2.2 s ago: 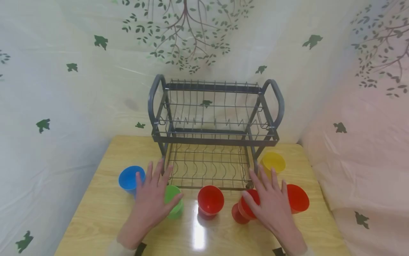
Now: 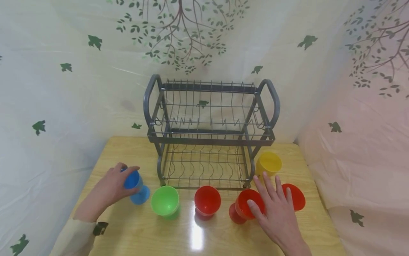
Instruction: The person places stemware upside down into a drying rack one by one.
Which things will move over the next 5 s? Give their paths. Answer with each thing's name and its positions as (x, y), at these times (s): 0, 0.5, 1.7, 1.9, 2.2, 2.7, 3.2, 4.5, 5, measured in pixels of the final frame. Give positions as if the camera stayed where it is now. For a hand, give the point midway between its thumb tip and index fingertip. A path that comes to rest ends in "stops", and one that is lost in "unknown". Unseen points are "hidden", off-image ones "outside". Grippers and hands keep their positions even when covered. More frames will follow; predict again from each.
blue plastic wine glass: (134, 184) (120, 186) (140, 179) (159, 179) (181, 180) (199, 182) (207, 183) (237, 170) (260, 148)
left hand: (140, 180) (121, 182) (118, 174) (138, 174) (159, 174) (177, 176) (184, 176) (177, 179) (172, 182)
right hand: (252, 189) (250, 189) (233, 188) (230, 186) (227, 183) (218, 180) (220, 178) (243, 168) (263, 149)

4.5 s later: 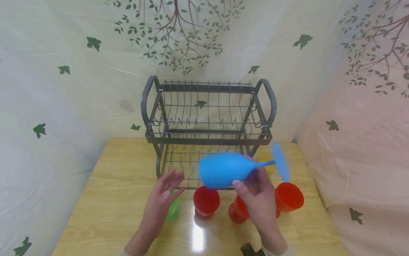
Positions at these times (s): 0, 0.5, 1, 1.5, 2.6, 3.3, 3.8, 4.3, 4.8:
blue plastic wine glass: (234, 169) (256, 147) (271, 120) (270, 92) (248, 96) (244, 100) stops
left hand: (175, 179) (171, 182) (168, 183) (168, 184) (155, 179) (153, 187) (157, 190) (162, 192) (174, 196)
right hand: (241, 167) (260, 148) (274, 119) (271, 92) (251, 92) (248, 94) (259, 102) (256, 130) (256, 132)

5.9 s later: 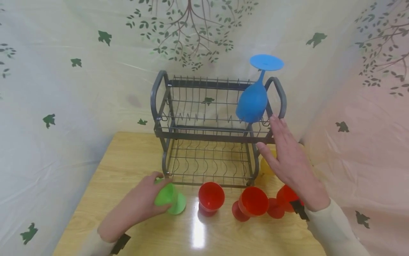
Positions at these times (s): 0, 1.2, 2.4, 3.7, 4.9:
green plastic wine glass: (169, 196) (153, 188) (186, 172) (214, 171) (227, 167)
left hand: (173, 192) (137, 179) (163, 165) (188, 166) (191, 166)

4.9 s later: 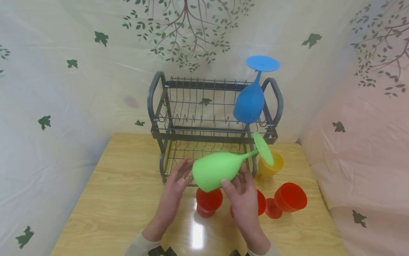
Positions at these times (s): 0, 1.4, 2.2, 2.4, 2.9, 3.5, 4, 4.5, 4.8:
green plastic wine glass: (224, 167) (241, 158) (235, 112) (231, 103) (224, 86) (217, 89) (217, 93) stops
left hand: (189, 167) (164, 140) stops
right hand: (230, 169) (247, 161) (241, 118) (238, 108) (228, 88) (223, 91) (222, 95) stops

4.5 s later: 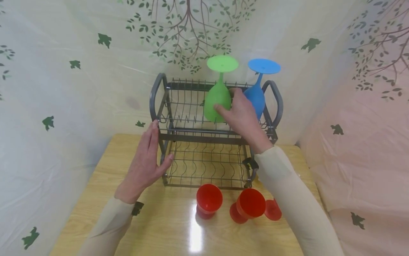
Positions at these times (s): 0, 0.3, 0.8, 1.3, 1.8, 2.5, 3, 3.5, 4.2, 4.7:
left hand: (165, 139) (165, 140) (166, 140) (166, 139) (167, 140) (164, 145) (181, 168) (212, 190) (221, 198) (213, 198)
right hand: (223, 99) (224, 97) (232, 95) (257, 111) (271, 128) (268, 163) (259, 174) (259, 177) stops

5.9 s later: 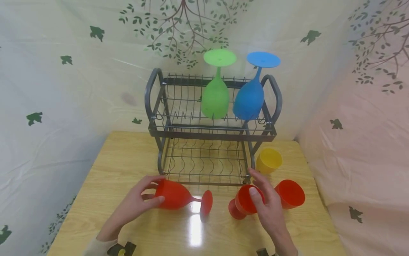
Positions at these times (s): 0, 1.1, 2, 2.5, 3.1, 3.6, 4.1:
red plastic wine glass: (179, 196) (189, 191) (205, 191) (210, 190) (211, 190) (212, 180) (214, 164)
left hand: (167, 188) (170, 187) (186, 188) (191, 187) (191, 187) (171, 185) (160, 175)
right hand: (250, 177) (240, 182) (226, 186) (218, 187) (220, 185) (219, 177) (220, 162)

